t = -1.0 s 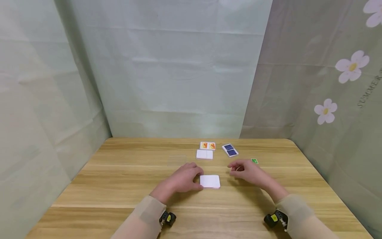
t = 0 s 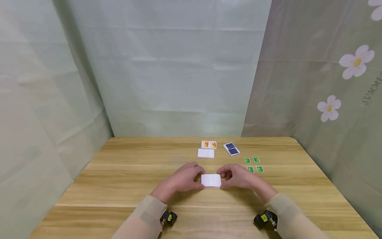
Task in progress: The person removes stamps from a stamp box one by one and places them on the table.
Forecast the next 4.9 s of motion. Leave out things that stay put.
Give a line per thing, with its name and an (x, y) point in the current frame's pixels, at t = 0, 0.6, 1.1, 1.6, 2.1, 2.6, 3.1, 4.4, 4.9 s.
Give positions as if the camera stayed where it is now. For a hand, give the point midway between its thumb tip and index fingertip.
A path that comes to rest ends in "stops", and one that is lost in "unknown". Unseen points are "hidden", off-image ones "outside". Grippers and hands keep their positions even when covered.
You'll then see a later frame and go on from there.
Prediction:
clear plastic lid: (178, 159) (178, 159) (178, 159) (178, 159) (178, 159) (179, 160) (179, 160) (196, 165) (205, 174)
left hand: (198, 182) (196, 179) (186, 168) (175, 160) (171, 158) (170, 159) (169, 159) (186, 163) (194, 171)

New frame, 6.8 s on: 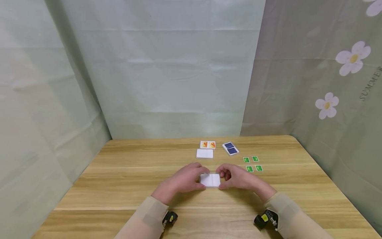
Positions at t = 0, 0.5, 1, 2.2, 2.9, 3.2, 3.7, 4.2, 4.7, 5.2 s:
white stamp box base: (210, 181) (210, 180) (211, 180) (211, 182) (210, 182) (205, 181) (192, 175) (182, 166) (181, 158) (181, 156)
clear plastic lid: (210, 179) (210, 180) (211, 180) (211, 181) (210, 181) (205, 181) (192, 175) (182, 165) (181, 157) (181, 155)
left hand: (201, 182) (201, 182) (201, 182) (197, 186) (197, 197) (194, 197) (181, 191) (172, 178) (170, 168) (172, 163)
right hand: (212, 182) (212, 182) (212, 182) (215, 188) (214, 197) (209, 197) (194, 190) (182, 178) (179, 171) (179, 168)

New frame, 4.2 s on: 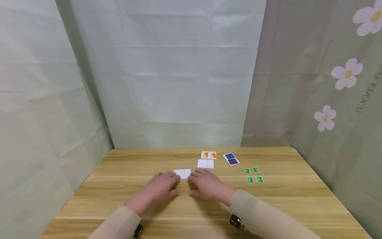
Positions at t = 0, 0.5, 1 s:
white stamp box base: (183, 174) (182, 167) (183, 164)
clear plastic lid: (183, 173) (182, 166) (183, 164)
left hand: (172, 187) (171, 177) (173, 172)
right hand: (183, 187) (180, 179) (180, 176)

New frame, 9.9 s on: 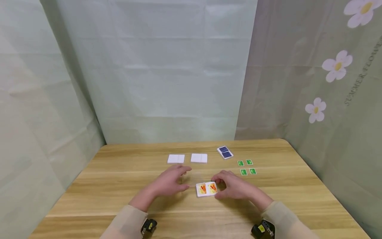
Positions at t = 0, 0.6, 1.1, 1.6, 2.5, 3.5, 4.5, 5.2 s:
clear plastic lid: (192, 180) (172, 177) (163, 181) (163, 180) (160, 179) stops
left hand: (183, 178) (162, 177) (152, 181) (156, 180) (189, 186) (193, 191) stops

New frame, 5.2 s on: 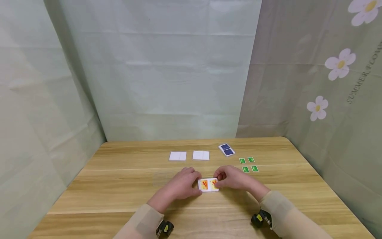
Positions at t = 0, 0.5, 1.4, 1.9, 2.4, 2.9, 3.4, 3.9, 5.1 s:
orange and yellow stamp: (214, 183) (215, 181) (222, 164) (220, 162) (220, 161) (221, 161) (221, 161) hidden (221, 160)
right hand: (208, 184) (209, 182) (218, 162) (216, 159) (215, 159) (215, 159) (216, 157) (212, 165) (201, 182)

